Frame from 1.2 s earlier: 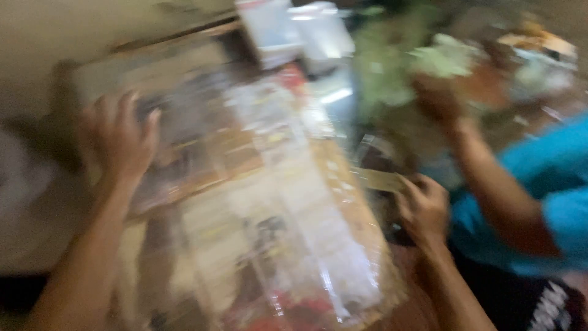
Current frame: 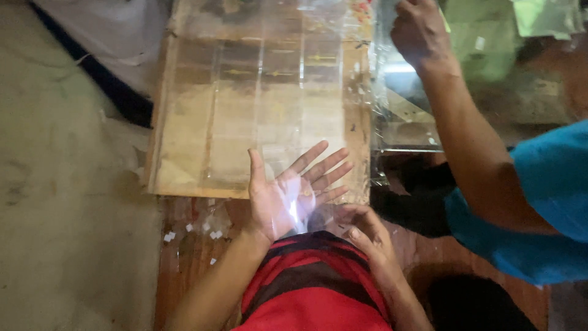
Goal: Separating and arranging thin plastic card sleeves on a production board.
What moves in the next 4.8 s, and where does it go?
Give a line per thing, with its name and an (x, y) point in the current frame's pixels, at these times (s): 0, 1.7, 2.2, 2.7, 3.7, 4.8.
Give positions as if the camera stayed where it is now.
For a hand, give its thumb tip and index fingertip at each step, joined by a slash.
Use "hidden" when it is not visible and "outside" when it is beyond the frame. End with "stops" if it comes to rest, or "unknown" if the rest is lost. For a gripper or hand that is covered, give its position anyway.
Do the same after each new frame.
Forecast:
clear plastic sleeve with gold print: (303, 195) outside outside (210, 2) stops
clear plastic sleeve with adhesive flap: hidden (390, 38) (390, 38) hidden hidden (283, 152)
left hand: (252, 149)/(327, 146) outside outside outside (304, 175)/(304, 141) (269, 130)/(265, 129)

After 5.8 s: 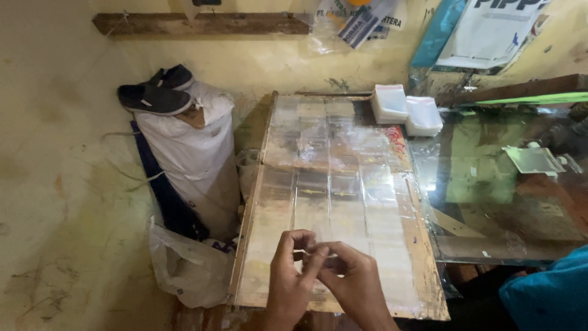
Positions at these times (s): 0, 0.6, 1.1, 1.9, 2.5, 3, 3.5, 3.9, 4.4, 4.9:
clear plastic sleeve with adhesive flap: (317, 257) (322, 258) (318, 243) (326, 246) (324, 181) (346, 180) (343, 157) (342, 136) (339, 147) (344, 160)
left hand: (323, 248)/(315, 239) (316, 249)/(316, 240) (301, 234)/(295, 224) (309, 232)/(296, 217) (316, 185)/(292, 152) (329, 168)/(308, 142) (315, 139)/(290, 117) (304, 142)/(308, 132) (351, 179)/(334, 132) (338, 180)/(301, 107)
right hand: (311, 266)/(311, 252) (328, 252)/(322, 251) (356, 231)/(347, 234) (355, 236)/(365, 214) (364, 198)/(358, 195) (350, 164)/(347, 155) (373, 135)/(370, 117) (384, 122)/(402, 106) (345, 144)/(345, 107) (356, 157)/(350, 127)

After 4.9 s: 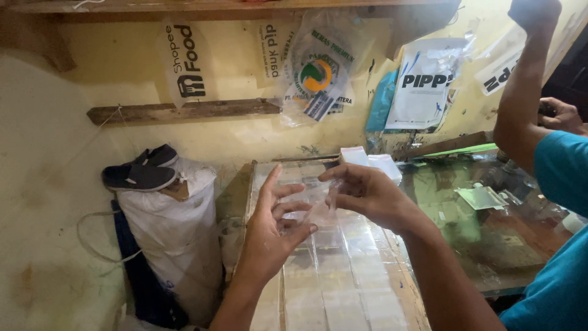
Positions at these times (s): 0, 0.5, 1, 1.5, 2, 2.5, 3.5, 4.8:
clear plastic sleeve with adhesive flap: (319, 207) (323, 203) (333, 212) (395, 166) (400, 158) (384, 167) stops
left hand: (316, 223)/(279, 169) (314, 222)/(314, 199) (320, 221)/(323, 202) (339, 193)/(319, 177) unknown
right hand: (328, 203)/(320, 181) (337, 202)/(333, 193) (341, 203)/(337, 195) (393, 157)/(391, 156) (403, 148)/(397, 146) (381, 147)/(381, 149) (413, 168)/(421, 159) (417, 209)/(402, 203)

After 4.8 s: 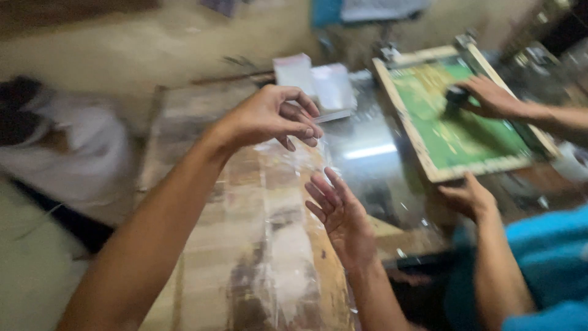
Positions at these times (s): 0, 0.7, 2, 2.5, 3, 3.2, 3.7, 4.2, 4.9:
clear plastic sleeve with gold print: (317, 161) (254, 117) (229, 137) (184, 204) (167, 200) stops
clear plastic sleeve with gold print: hidden hidden hidden hidden hidden hidden hidden (361, 207) (295, 268)
left hand: (311, 136)/(316, 115) (244, 86)/(244, 76) (183, 117)/(175, 97) (163, 248)/(164, 237) (151, 255)/(145, 234) (159, 237)/(150, 215) (142, 280)/(148, 261) outside (216, 258)/(293, 238)
right hand: (339, 186)/(326, 169) (258, 168)/(262, 152) (248, 135)/(248, 127) (182, 175)/(182, 168) (159, 174)/(152, 167) (152, 164)/(140, 145) (350, 254)/(353, 249) (360, 232)/(363, 230) (319, 322)/(314, 298)

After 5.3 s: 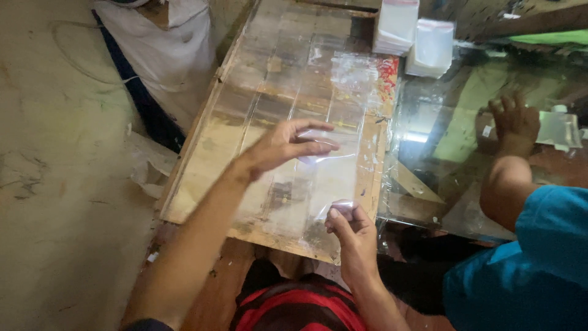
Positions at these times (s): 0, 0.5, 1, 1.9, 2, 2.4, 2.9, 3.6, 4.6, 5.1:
clear plastic sleeve with gold print: (329, 175) (289, 202) (222, 159) (223, 145) stops
clear plastic sleeve with gold print: hidden hidden hidden hidden hidden (432, 151) (344, 232) (304, 175) (230, 206) (212, 166)
left hand: (325, 147)/(333, 129) (263, 193)/(268, 176) (194, 177)/(184, 163) (203, 163)/(200, 140) (196, 170)/(205, 151) (289, 249)/(296, 238) (298, 185)/(346, 200) (300, 149)/(308, 122) (200, 209)/(201, 209) (198, 205)/(195, 183)
right hand: (331, 213)/(332, 212) (309, 199)/(308, 199) (227, 118)/(230, 108) (322, 169)/(320, 163) (399, 182)/(407, 174) (401, 168)/(406, 160) (356, 257)/(350, 247) (315, 204)/(317, 206) (245, 183)/(247, 178) (215, 133)/(208, 119)

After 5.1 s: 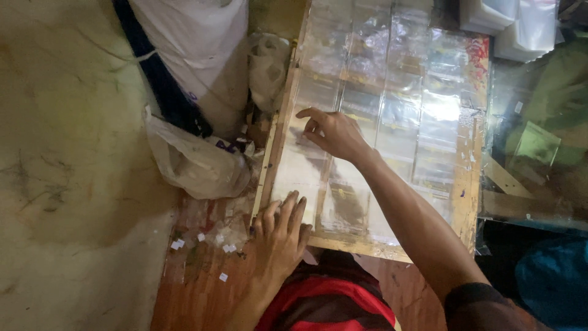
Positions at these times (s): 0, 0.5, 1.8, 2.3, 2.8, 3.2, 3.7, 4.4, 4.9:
clear plastic sleeve with gold print: (535, 153) (535, 153) (505, 255) (429, 240) (317, 218) (295, 206) stops
left hand: (309, 224)/(304, 199) (319, 213)/(306, 186) (436, 199)/(486, 206) (413, 234)/(440, 210) (319, 260)/(298, 240) (299, 252)/(292, 229) (364, 236)/(363, 203) (419, 267)/(415, 244) (351, 283)/(355, 271)
right hand: (306, 134)/(299, 116) (396, 158)/(399, 137) (509, 273)/(513, 266) (459, 243)/(457, 242) (352, 208)/(347, 202) (306, 178)/(302, 162) (423, 231)/(422, 220) (498, 229)/(493, 216) (492, 208)/(490, 197)

